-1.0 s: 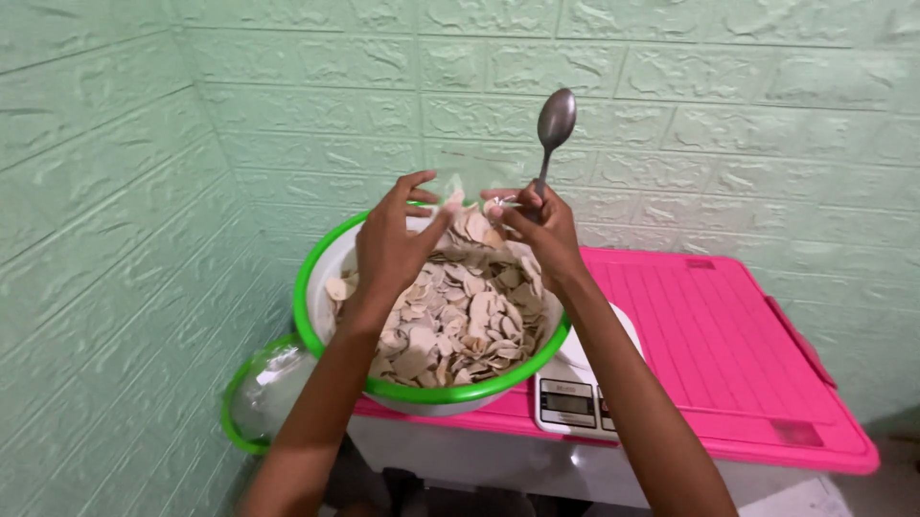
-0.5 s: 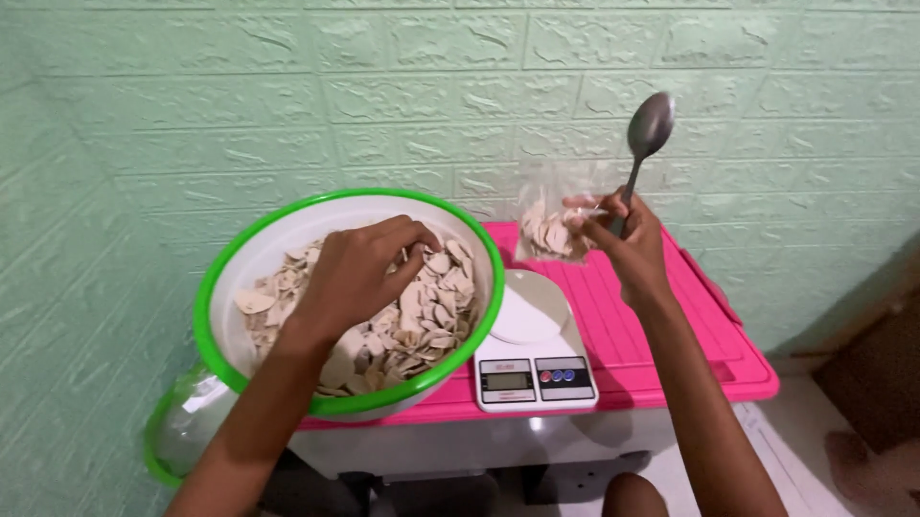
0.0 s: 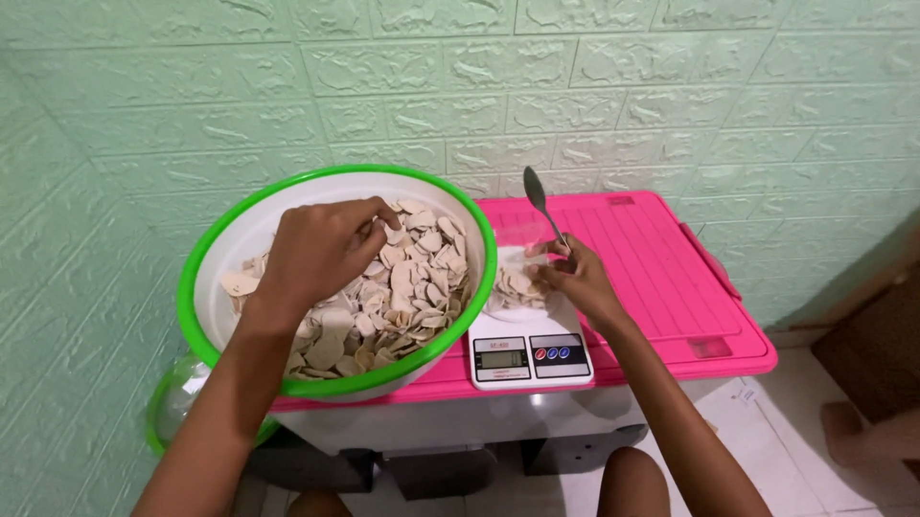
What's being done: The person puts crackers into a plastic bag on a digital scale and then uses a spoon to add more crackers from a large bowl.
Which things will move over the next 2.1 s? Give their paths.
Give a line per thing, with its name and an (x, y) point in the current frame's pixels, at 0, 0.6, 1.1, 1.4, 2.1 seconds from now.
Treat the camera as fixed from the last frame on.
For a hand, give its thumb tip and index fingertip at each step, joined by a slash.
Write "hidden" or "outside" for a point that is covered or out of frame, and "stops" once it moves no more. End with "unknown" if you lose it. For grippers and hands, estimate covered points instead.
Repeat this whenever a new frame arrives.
metal spoon: (545, 211) (547, 220) (531, 217) (578, 209) (606, 225)
left hand: (379, 226)/(384, 222) (349, 213)/(353, 213) (300, 201)/(306, 204) stops
right hand: (530, 273)/(542, 257) (542, 266)/(559, 263) (535, 243)/(536, 257) (573, 240)/(566, 247) (612, 252)/(586, 267)

